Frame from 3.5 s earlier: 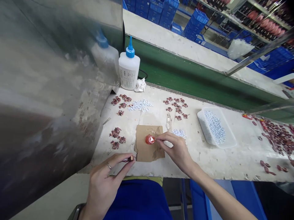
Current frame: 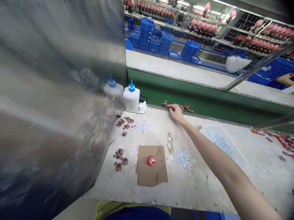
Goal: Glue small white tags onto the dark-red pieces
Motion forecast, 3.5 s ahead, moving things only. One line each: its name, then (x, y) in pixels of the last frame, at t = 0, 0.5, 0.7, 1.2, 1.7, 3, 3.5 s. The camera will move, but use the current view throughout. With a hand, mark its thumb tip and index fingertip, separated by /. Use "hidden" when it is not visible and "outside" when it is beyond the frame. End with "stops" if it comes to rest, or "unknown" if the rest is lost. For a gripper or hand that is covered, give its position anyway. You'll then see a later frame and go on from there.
bunch of dark-red pieces: (181, 107) (185, 113) stops
dark-red piece: hidden hidden hidden (135, 192) (139, 184) (136, 176) (143, 180)
small white tag: hidden hidden hidden hidden (175, 161) (157, 160) (156, 172)
right hand: (166, 107)/(166, 107) (185, 157)/(181, 155) (182, 163)/(179, 161) (183, 171)/(177, 168) (179, 163)/(176, 164) (160, 162)/(157, 163) (160, 173)/(157, 174)

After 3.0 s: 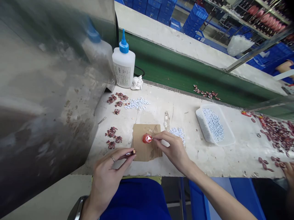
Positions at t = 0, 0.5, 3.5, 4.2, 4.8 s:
dark-red piece: (130, 153) (137, 157) (174, 106) stops
dark-red piece: hidden hidden (114, 175) (126, 159) (136, 162)
small white tag: (152, 138) (152, 149) hidden hidden hidden
small white tag: hidden hidden (155, 140) (151, 139) (152, 153)
left hand: (132, 156)/(133, 151) (138, 157)/(140, 153) (115, 178)/(116, 169) (123, 162)/(129, 155) (136, 163)/(138, 159)
right hand: (156, 140)/(152, 141) (156, 150)/(154, 151) (158, 141)/(156, 141) (156, 139)/(152, 141) (156, 154)/(154, 155)

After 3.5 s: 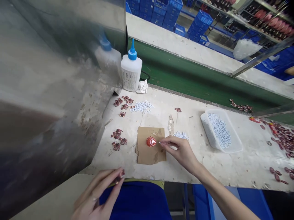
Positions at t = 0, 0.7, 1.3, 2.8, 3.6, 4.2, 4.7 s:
dark-red piece: (120, 176) (131, 161) (141, 164) (182, 104) stops
small white tag: (159, 143) (155, 142) (157, 156) hidden hidden hidden hidden
left hand: (120, 179)/(122, 170) (128, 163)/(135, 157) (141, 165)/(143, 161) unknown
right hand: (163, 144)/(160, 144) (161, 143)/(156, 144) (161, 157)/(159, 158) (185, 103)/(183, 104) (180, 141)/(176, 140) (180, 146)/(176, 145) (174, 148)/(171, 149)

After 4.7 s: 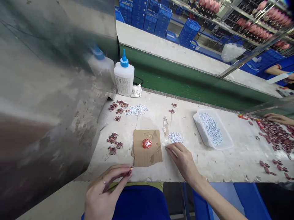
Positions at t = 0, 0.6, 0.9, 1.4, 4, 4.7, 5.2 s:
dark-red piece: (127, 173) (127, 161) (128, 160) (131, 163) (174, 116) stops
small white tag: hidden (166, 147) (165, 145) (153, 144) hidden hidden hidden
left hand: (126, 175)/(128, 173) (125, 164)/(128, 158) (126, 163)/(131, 155) (131, 164)/(132, 160) unknown
right hand: (170, 149)/(166, 150) (168, 148)/(167, 151) (169, 149)/(166, 150) (158, 146)/(154, 146) (173, 146)/(169, 145) (173, 150)/(169, 152) (159, 145)/(158, 146)

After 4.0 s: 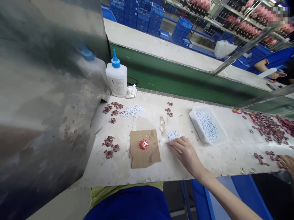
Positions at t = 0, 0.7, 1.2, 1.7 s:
dark-red piece: hidden hidden (121, 168) (128, 168)
right hand: (171, 145)/(167, 144) (171, 148)/(167, 151) (156, 145)/(155, 146) (152, 145)/(149, 147)

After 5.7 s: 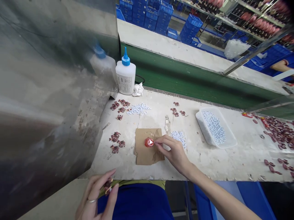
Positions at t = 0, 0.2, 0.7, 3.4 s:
dark-red piece: (108, 185) (124, 178) (137, 175) (168, 106)
small white tag: (153, 142) (154, 142) (153, 167) hidden
left hand: (114, 184)/(114, 172) (123, 176)/(130, 162) (141, 173)/(143, 168) unknown
right hand: (158, 144)/(154, 145) (158, 143)/(155, 144) (155, 169)/(152, 169) (182, 149)/(179, 151)

